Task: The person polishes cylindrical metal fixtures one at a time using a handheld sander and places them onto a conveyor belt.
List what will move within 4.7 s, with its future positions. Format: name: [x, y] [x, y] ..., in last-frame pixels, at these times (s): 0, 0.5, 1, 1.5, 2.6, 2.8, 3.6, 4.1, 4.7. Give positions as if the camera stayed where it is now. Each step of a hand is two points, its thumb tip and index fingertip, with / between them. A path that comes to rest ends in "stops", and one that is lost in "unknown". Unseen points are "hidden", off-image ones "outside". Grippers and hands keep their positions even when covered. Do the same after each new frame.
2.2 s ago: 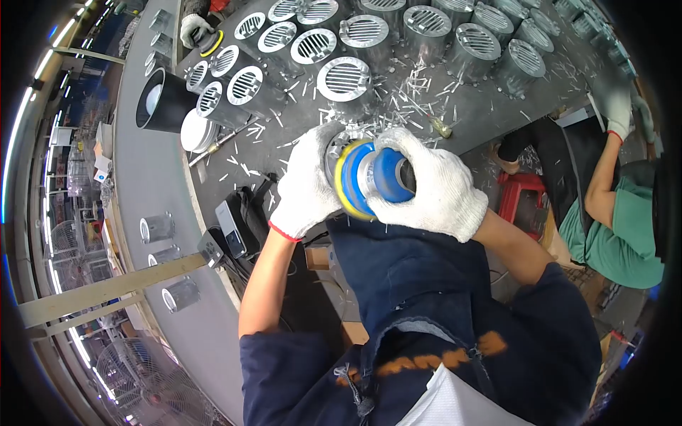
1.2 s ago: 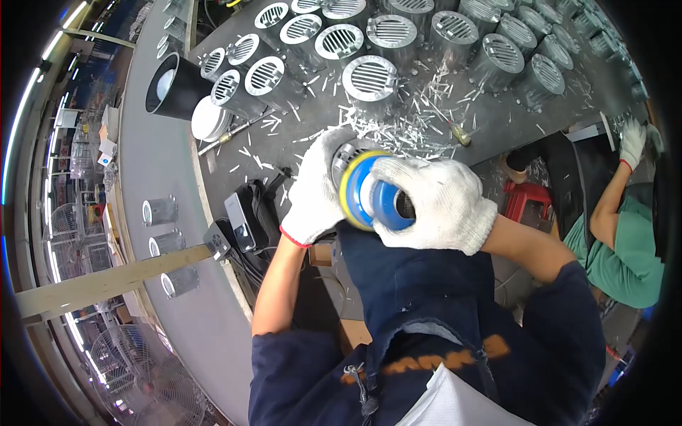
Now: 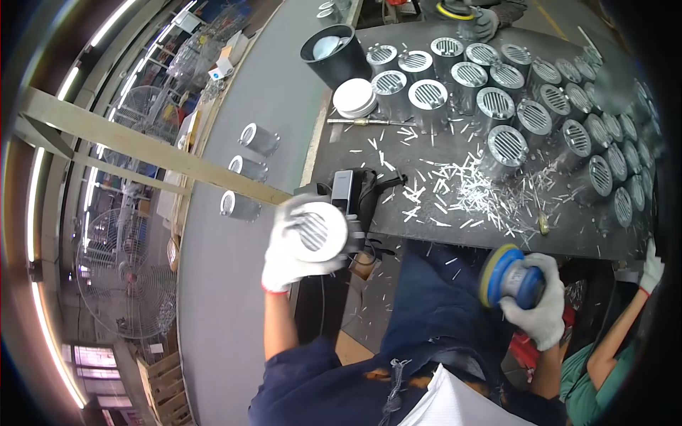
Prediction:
blue and yellow handheld sander: [511, 279] [524, 266] [530, 280] [527, 292] [510, 237] [503, 252] [508, 239] [525, 204] [515, 216]
slotted metal cylinder fixture: [319, 233] [240, 231] [282, 224] stops
slotted metal cylinder fixture: [503, 152] [503, 152] [503, 152] [507, 190] [480, 215] [481, 209] [478, 213] [480, 207] [471, 220]
left hand: [345, 267]/[321, 200] [244, 220]/[222, 232] [428, 180]/[408, 126] [504, 212]/[512, 167] [477, 233]/[482, 194] [468, 228]/[480, 191] [458, 228]/[477, 191] [462, 222]/[479, 184] [458, 241]/[474, 202]
right hand: [505, 302]/[524, 264] [520, 287]/[541, 251] [521, 299]/[545, 265] [519, 310]/[543, 276] [506, 258]/[518, 216] [499, 278]/[511, 236] [505, 261]/[518, 221] [519, 226]/[535, 188] [509, 237]/[525, 200]

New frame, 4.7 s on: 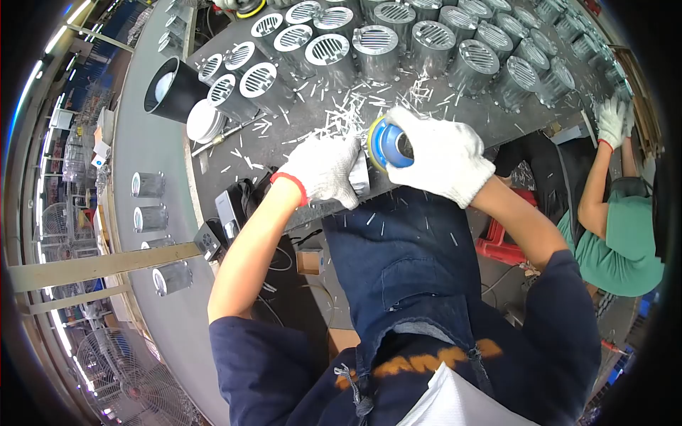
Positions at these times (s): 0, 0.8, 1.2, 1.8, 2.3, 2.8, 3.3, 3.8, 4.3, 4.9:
blue and yellow handheld sander: [391, 145] [415, 174] [379, 175] [393, 170] [361, 194] [373, 155] [390, 236] [446, 203] [454, 219] [437, 233]
slotted metal cylinder fixture: [356, 173] [349, 155] [341, 160] [342, 174] [337, 174] [334, 180] [284, 210] [185, 299] [173, 284] [173, 284]
left hand: [351, 200]/[348, 154] [370, 187]/[344, 121] [370, 196]/[344, 131] [361, 200]/[347, 136] [351, 190]/[331, 138] [358, 199]/[332, 138] [305, 244]/[266, 178] [179, 297]/[168, 310] [115, 278]/[101, 304] [283, 80]/[238, 78]
right hand: [397, 169]/[394, 124] [412, 188]/[423, 139] [377, 196]/[386, 142] [406, 197]/[393, 153] [367, 224]/[356, 177] [378, 178]/[370, 126] [395, 264]/[393, 214] [454, 223]/[457, 181] [455, 243]/[464, 196] [438, 261]/[445, 211]

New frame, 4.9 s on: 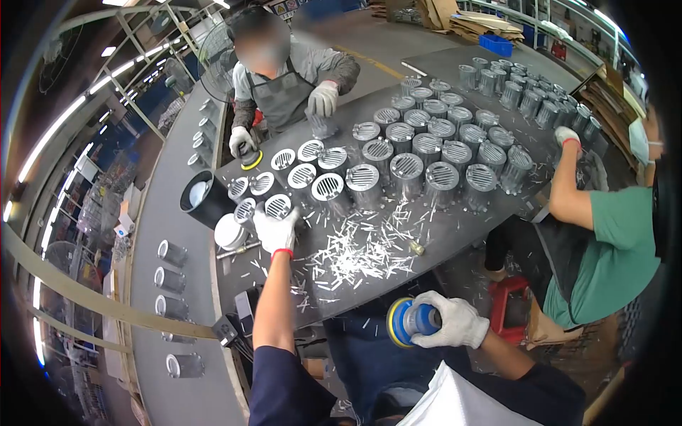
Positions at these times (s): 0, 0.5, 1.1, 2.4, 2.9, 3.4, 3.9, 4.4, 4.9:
blue and yellow handheld sander: [412, 322] [412, 298] [378, 290] [380, 279] [387, 286] [396, 268] [380, 262] [391, 277] [354, 285]
slotted metal cylinder fixture: [280, 212] [353, 274] [361, 284] [358, 280] [357, 276] [358, 284] [360, 282] [353, 266] [341, 268]
left hand: [295, 209]/[261, 202] [346, 286]/[353, 250] [358, 287]/[356, 262] [346, 292]/[349, 258] [341, 296]/[348, 261] [348, 303]/[349, 271] [349, 300]/[347, 269] [359, 289]/[352, 241] [353, 285]/[338, 247]
right hand: [414, 343]/[418, 305] [415, 315]/[417, 279] [384, 302]/[381, 270] [390, 298]/[379, 263] [397, 305]/[386, 269] [399, 284]/[399, 247] [385, 283]/[375, 248] [388, 288]/[397, 252] [355, 302]/[354, 262]

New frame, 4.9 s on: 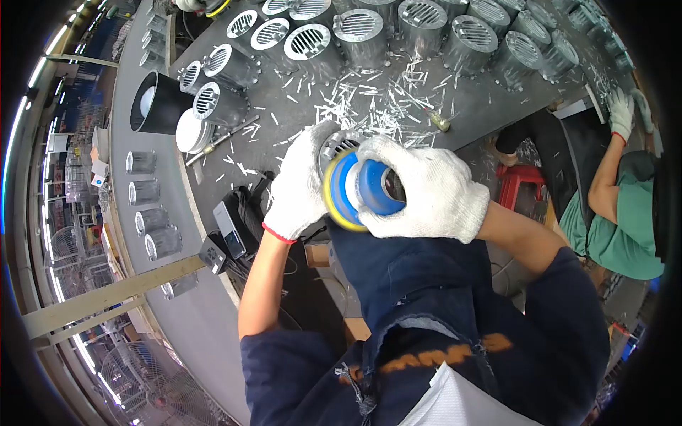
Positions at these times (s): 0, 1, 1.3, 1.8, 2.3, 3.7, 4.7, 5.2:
blue and yellow handheld sander: [363, 189] [354, 193] [374, 166] [360, 211] [482, 191] [455, 230] [418, 168] [405, 175]
slotted metal cylinder fixture: [339, 153] [332, 165] [334, 169] [340, 167] [193, 337] [179, 287] stops
slotted metal cylinder fixture: [312, 50] [312, 50] [312, 50] [312, 50] [312, 50] [312, 48] [357, 164] [360, 171]
left hand: [359, 179]/[332, 124] [345, 179]/[319, 133] [353, 196]/[323, 134] [355, 188]/[323, 131] [218, 361]/[181, 302] [343, 51]/[287, 50] [359, 188]/[346, 140] [355, 188]/[348, 143]
right hand: [367, 215]/[361, 151] [365, 226]/[353, 172] [385, 192]/[374, 142] [377, 243]/[362, 194] [494, 214]/[498, 171] [454, 259]/[466, 207] [420, 192]/[425, 133] [414, 195]/[406, 144]

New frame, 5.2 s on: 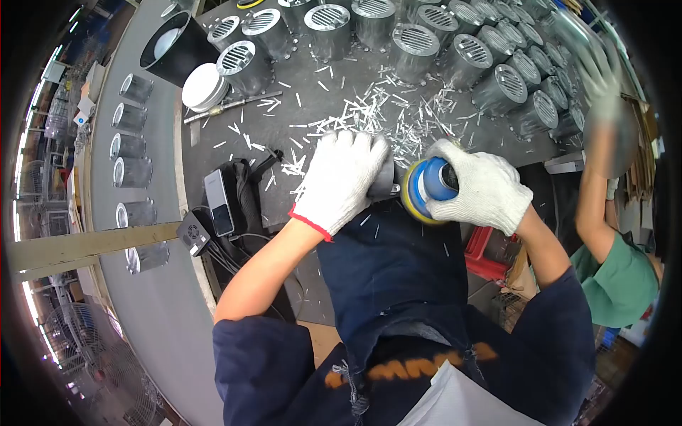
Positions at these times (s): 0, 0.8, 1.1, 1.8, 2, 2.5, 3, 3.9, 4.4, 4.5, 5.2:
blue and yellow handheld sander: [429, 189] [420, 190] [423, 188] [477, 183] [465, 185] [431, 178] [441, 217] [433, 162] [431, 147] [433, 155] [442, 183]
slotted metal cylinder fixture: [380, 175] [377, 179] [374, 179] [389, 162] [387, 170] [390, 176] [387, 165] [386, 166] [386, 165] [385, 166] [388, 148]
left hand: [370, 191]/[380, 144] [369, 194]/[380, 151] [378, 197]/[379, 153] [383, 184]/[386, 136] [380, 180]/[387, 138] [372, 178]/[386, 142] [366, 182]/[381, 144] [366, 185]/[381, 147] [367, 192]/[382, 146] [367, 189]/[382, 146] [414, 183]/[395, 120]
right hand: [435, 209]/[436, 161] [421, 211]/[421, 157] [420, 205]/[422, 150] [472, 207]/[486, 157] [459, 211]/[476, 156] [438, 206]/[437, 154] [448, 245]/[450, 191] [433, 183]/[440, 135] [432, 179]/[437, 127] [434, 183]/[439, 129] [435, 203]/[456, 152]

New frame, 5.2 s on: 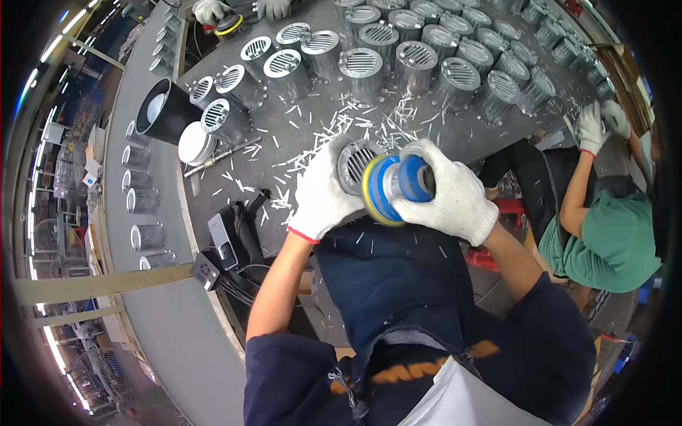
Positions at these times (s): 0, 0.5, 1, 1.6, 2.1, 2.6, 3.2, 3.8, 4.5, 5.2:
blue and yellow handheld sander: [397, 186] [372, 209] [391, 167] [386, 189] [379, 184] [428, 223] [417, 226] [415, 238] [414, 249] [411, 203]
slotted metal cylinder fixture: [359, 167] [360, 173] [354, 175] [352, 176] [348, 176] [293, 234] [170, 306] [165, 290] stops
slotted metal cylinder fixture: [362, 72] [362, 72] [362, 72] [362, 72] [362, 72] [362, 72] [362, 72] [362, 72] [352, 69] [351, 185]
left hand: [380, 193]/[351, 141] [347, 173]/[331, 149] [372, 204]/[350, 151] [367, 197]/[346, 149] [372, 205]/[340, 149] [331, 258]/[274, 208] [179, 291]/[163, 314] [105, 306]/[96, 331] [377, 71]/[322, 49] [347, 203]/[343, 164]
right hand: [393, 207]/[407, 155] [377, 237]/[377, 183] [402, 195]/[388, 145] [393, 215]/[387, 166] [392, 210]/[378, 159] [433, 251]/[436, 203] [427, 248]/[424, 204] [416, 263]/[420, 213] [416, 276]/[419, 222] [412, 226]/[419, 175]

